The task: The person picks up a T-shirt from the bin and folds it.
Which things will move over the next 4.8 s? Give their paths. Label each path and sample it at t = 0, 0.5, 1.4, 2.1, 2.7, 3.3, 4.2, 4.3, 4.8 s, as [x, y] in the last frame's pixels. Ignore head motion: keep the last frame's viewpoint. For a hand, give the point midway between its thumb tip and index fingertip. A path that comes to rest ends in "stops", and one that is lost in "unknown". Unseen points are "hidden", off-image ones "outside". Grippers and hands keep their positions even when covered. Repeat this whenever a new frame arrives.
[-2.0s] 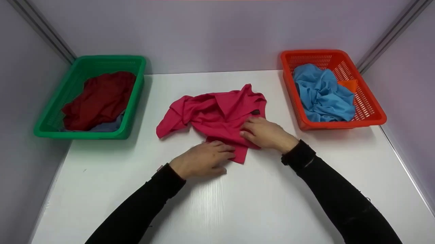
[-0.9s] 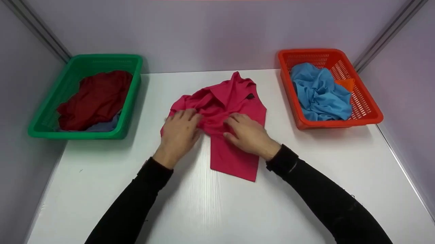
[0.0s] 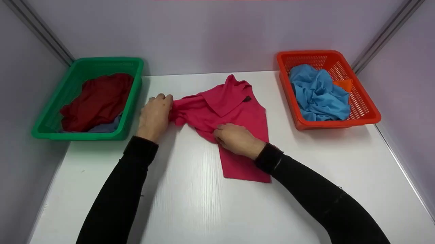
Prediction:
pink T-shirt: [230, 119] [230, 129] [226, 129] [226, 124] [224, 122] [221, 123] [221, 129] stops
left hand: [168, 108] [164, 102] [175, 143] [163, 150] [151, 163] [191, 141] [190, 146] [189, 148] [164, 137]
right hand: [219, 142] [241, 165] [232, 145] [236, 127] [240, 125] [237, 128] [242, 149] [243, 151] [243, 139]

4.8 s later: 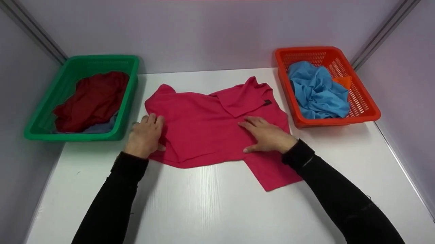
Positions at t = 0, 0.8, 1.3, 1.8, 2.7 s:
pink T-shirt: [220, 130] [218, 132] [218, 132] [220, 132] [221, 154]
left hand: [161, 136] [148, 158] [173, 142] [197, 136] [193, 159]

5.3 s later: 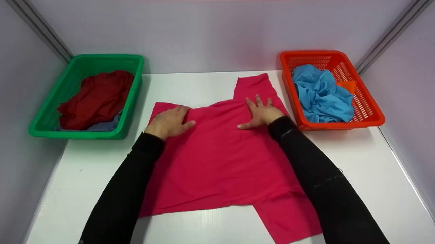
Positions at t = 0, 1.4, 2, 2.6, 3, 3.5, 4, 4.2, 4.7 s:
pink T-shirt: [224, 156] [222, 146] [222, 131] [221, 131] [221, 131] [221, 132] [221, 132] [221, 132] [220, 120]
left hand: [189, 117] [188, 137] [189, 120] [182, 134] [169, 154] [155, 180] [155, 175] [154, 173] [152, 154]

